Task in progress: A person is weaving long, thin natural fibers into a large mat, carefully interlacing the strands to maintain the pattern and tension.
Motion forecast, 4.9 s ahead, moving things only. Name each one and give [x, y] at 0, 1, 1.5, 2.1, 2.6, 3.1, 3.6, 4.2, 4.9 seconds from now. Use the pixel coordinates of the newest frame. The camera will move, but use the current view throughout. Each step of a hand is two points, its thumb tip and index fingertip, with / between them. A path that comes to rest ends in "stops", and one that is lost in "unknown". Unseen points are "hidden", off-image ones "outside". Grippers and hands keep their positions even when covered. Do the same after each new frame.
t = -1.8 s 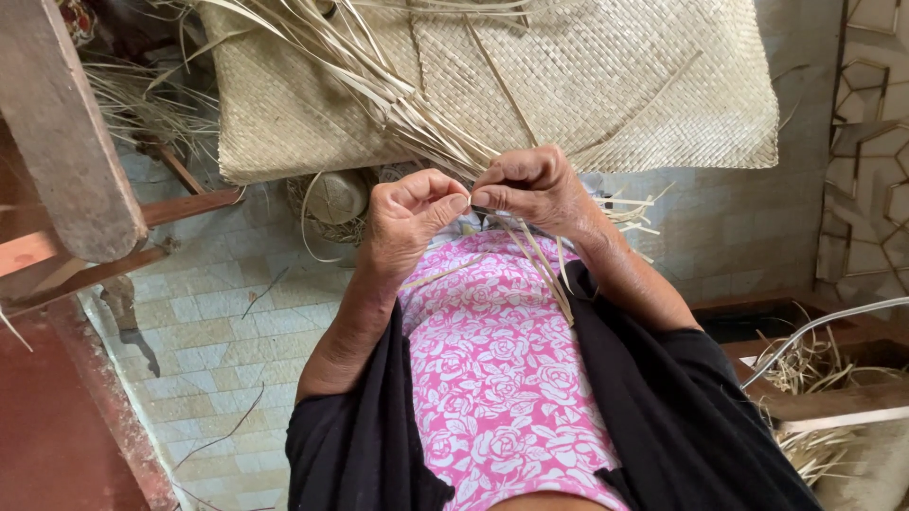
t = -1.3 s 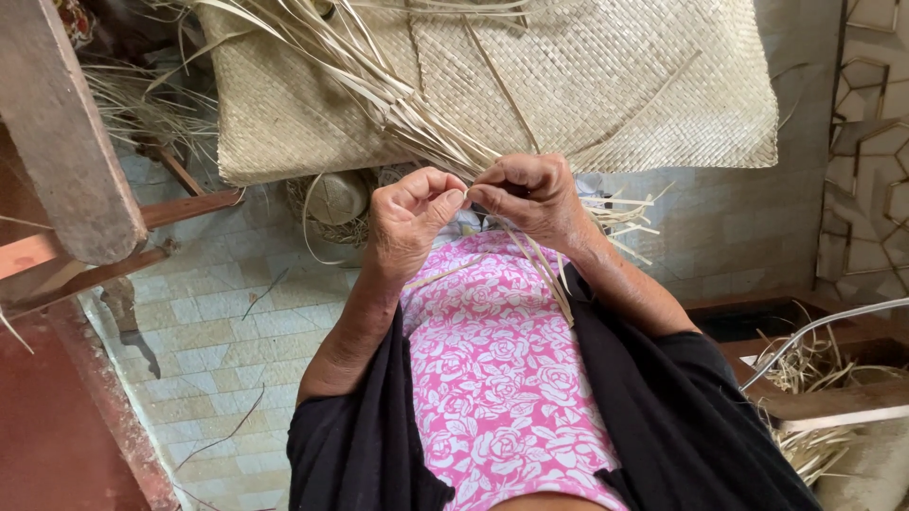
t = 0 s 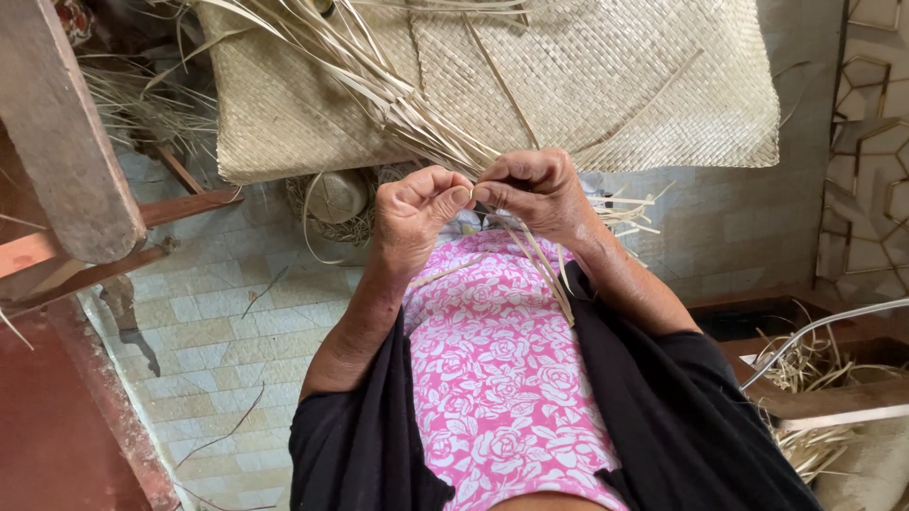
right hand: [473, 191]/[481, 193] [470, 190]/[480, 193] [473, 188]/[482, 194] [471, 189]/[481, 195] [471, 188]/[480, 196] [473, 192]/[482, 197] [466, 184]/[482, 160] [478, 192]/[484, 193] [488, 195]/[493, 203]

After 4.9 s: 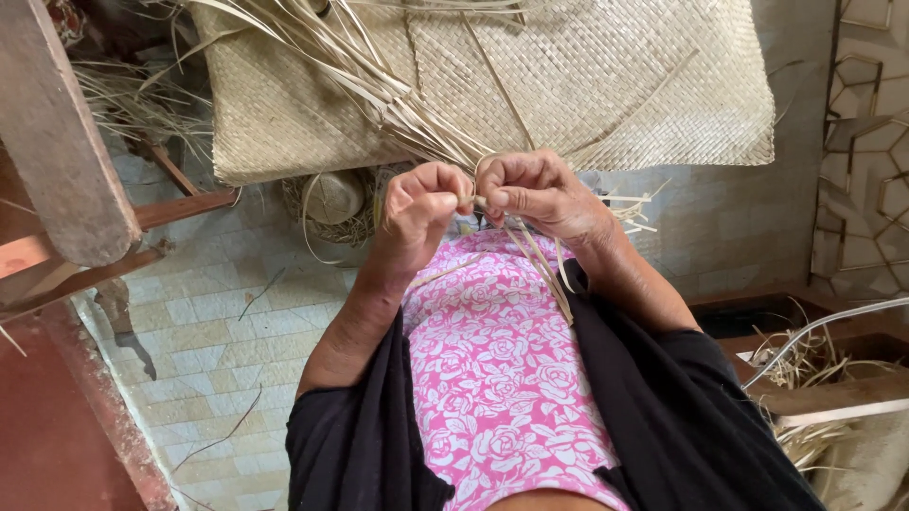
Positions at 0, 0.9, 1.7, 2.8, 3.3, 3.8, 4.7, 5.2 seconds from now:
single long straw strip: [477, 200] [483, 175] [492, 183] [585, 99] [446, 207] [451, 186] [356, 157] [414, 146]
left hand: [455, 200]/[461, 198] [484, 179]/[476, 194] [480, 202]/[470, 217] [472, 214]/[470, 202] [443, 209]/[438, 193] [450, 194]/[434, 199] [159, 244]/[207, 240] [433, 147]/[440, 167]
right hand: [486, 194]/[491, 202] [485, 189]/[487, 173] [503, 164]/[504, 156] [673, 52]/[663, 55] [453, 201]/[423, 121] [462, 182]/[451, 181] [544, 108]/[531, 109] [449, 150]/[436, 150]

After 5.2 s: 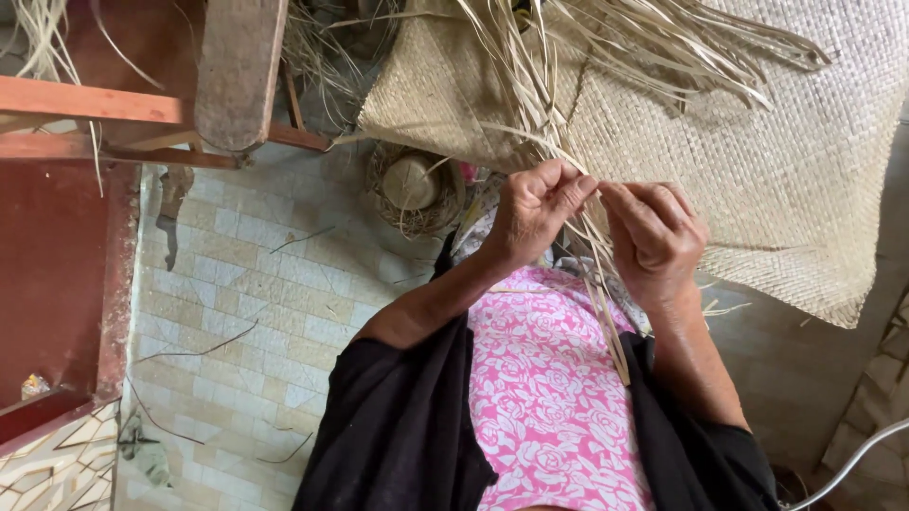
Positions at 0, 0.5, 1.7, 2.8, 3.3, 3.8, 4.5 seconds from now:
partly woven bundle of straw strips: [540, 121] [540, 121] [540, 121] [540, 121] [546, 142] [544, 140] [530, 139]
single long straw strip: [579, 173] [531, 140] [473, 119] [558, 146] [577, 110] [590, 106] [608, 84]
left hand: [597, 182]/[587, 201] [583, 182]/[578, 188] [485, 73]/[458, 57] [519, 167]/[514, 176] [538, 139]/[531, 138] [527, 140]/[523, 146] [526, 134]/[526, 141]
right hand: [609, 191]/[599, 186] [620, 219]/[627, 209] [670, 317]/[670, 305] [731, 111]/[726, 114] [542, 169]/[545, 165] [561, 146]/[556, 138] [523, 122]/[528, 129]

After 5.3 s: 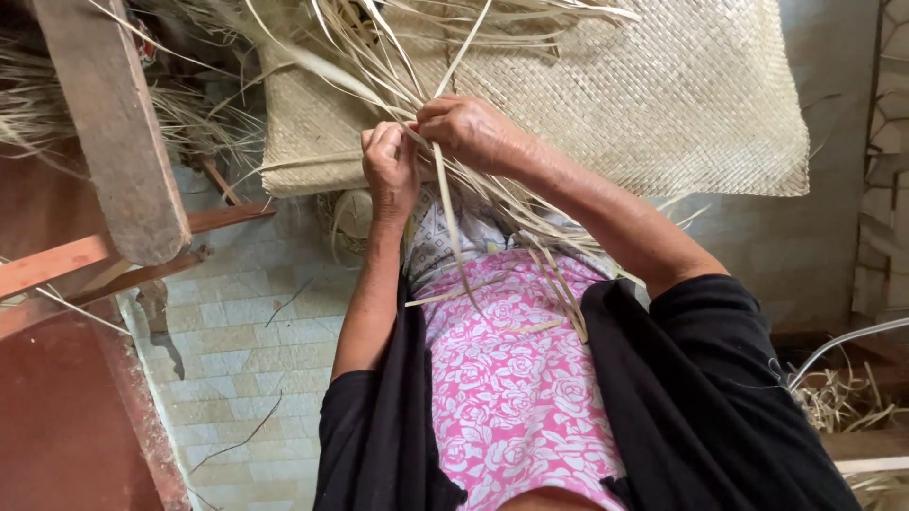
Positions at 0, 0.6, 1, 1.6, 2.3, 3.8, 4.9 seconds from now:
left hand: [418, 129]/[420, 134] [419, 136]/[416, 144] [414, 130]/[409, 153] [414, 134]/[409, 154] [403, 144]/[402, 147] [407, 144]/[401, 137] [440, 141]/[417, 141]
right hand: [424, 135]/[420, 142] [342, 53]/[352, 73] [430, 135]/[445, 144] [436, 158]/[463, 99] [468, 184]/[475, 165] [474, 176]/[479, 156] [461, 176]/[465, 167]

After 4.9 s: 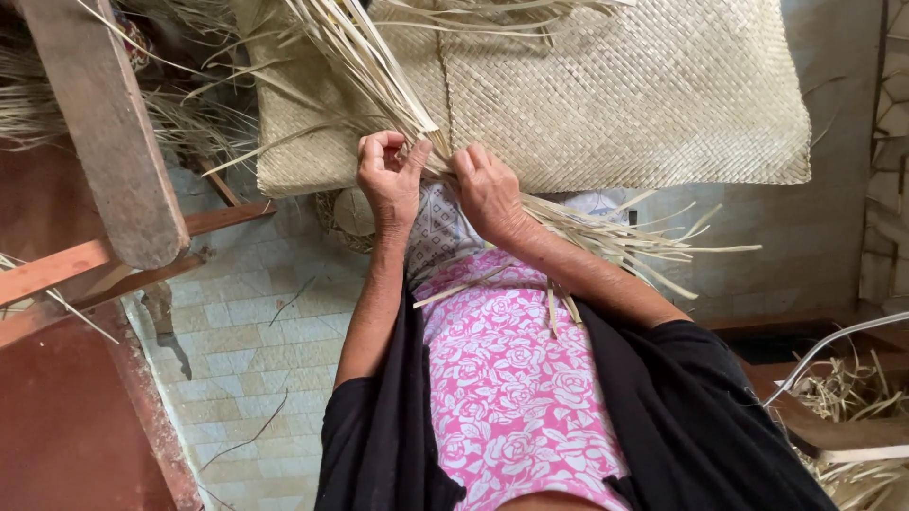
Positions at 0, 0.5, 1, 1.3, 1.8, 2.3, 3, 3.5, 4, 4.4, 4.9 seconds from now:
partly woven bundle of straw strips: [423, 136] [400, 140] [389, 141] [392, 141] [408, 138] [409, 141] [411, 143] [415, 145] [413, 146] [411, 144] [418, 146]
left hand: [430, 142]/[407, 143] [389, 145]/[371, 152] [371, 150]/[351, 158] [379, 151]/[357, 155] [396, 147]/[381, 133] [402, 146]/[384, 146] [402, 148]/[382, 146] [403, 150]/[382, 147] [409, 148]/[384, 147] [403, 146]/[387, 147] [424, 153]/[386, 144]
right hand: [453, 176]/[457, 167] [425, 223]/[438, 150] [415, 229]/[421, 172] [421, 213]/[432, 201] [461, 183]/[456, 172] [458, 181]/[452, 173] [436, 225]/[441, 208] [439, 221]/[435, 220] [440, 228]/[439, 228] [439, 226]/[442, 227] [457, 207]/[464, 202]

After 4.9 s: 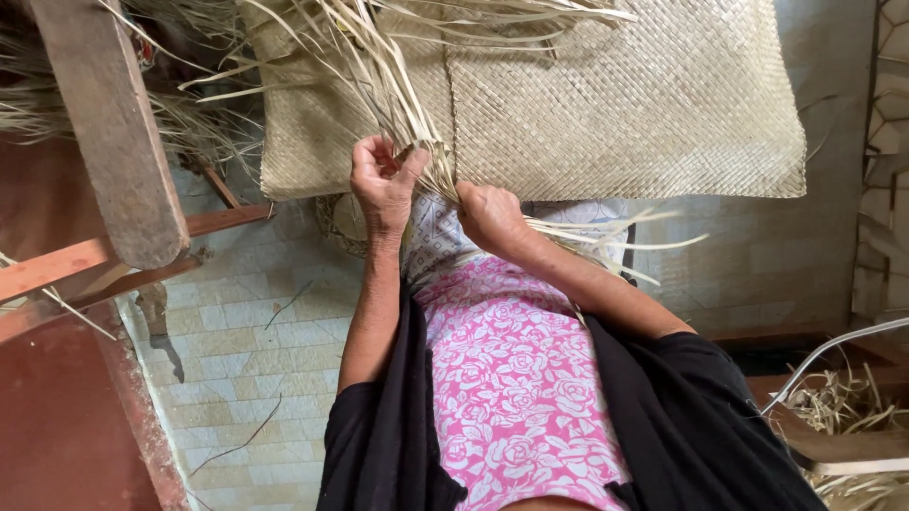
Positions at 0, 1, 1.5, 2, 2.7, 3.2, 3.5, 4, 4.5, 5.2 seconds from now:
partly woven bundle of straw strips: [423, 148] [422, 147] [425, 142] [422, 136] [445, 129] [445, 132] [439, 136] [456, 135] stops
left hand: [429, 153]/[392, 144] [409, 154]/[397, 143] [413, 147]/[391, 142] [380, 129]/[440, 118] [353, 36]/[295, 31] [430, 126]/[424, 132] [445, 136]/[424, 147] [422, 132]/[427, 137] [445, 133]/[442, 130] [447, 137]/[449, 124]
right hand: [459, 208]/[467, 204] [475, 194]/[471, 188] [464, 203]/[469, 194] [466, 207]/[468, 222] [477, 196]/[481, 209] [473, 198]/[472, 208] [546, 210]/[555, 191] [475, 161]/[472, 157] [468, 161]/[468, 152] [457, 157]/[460, 155]

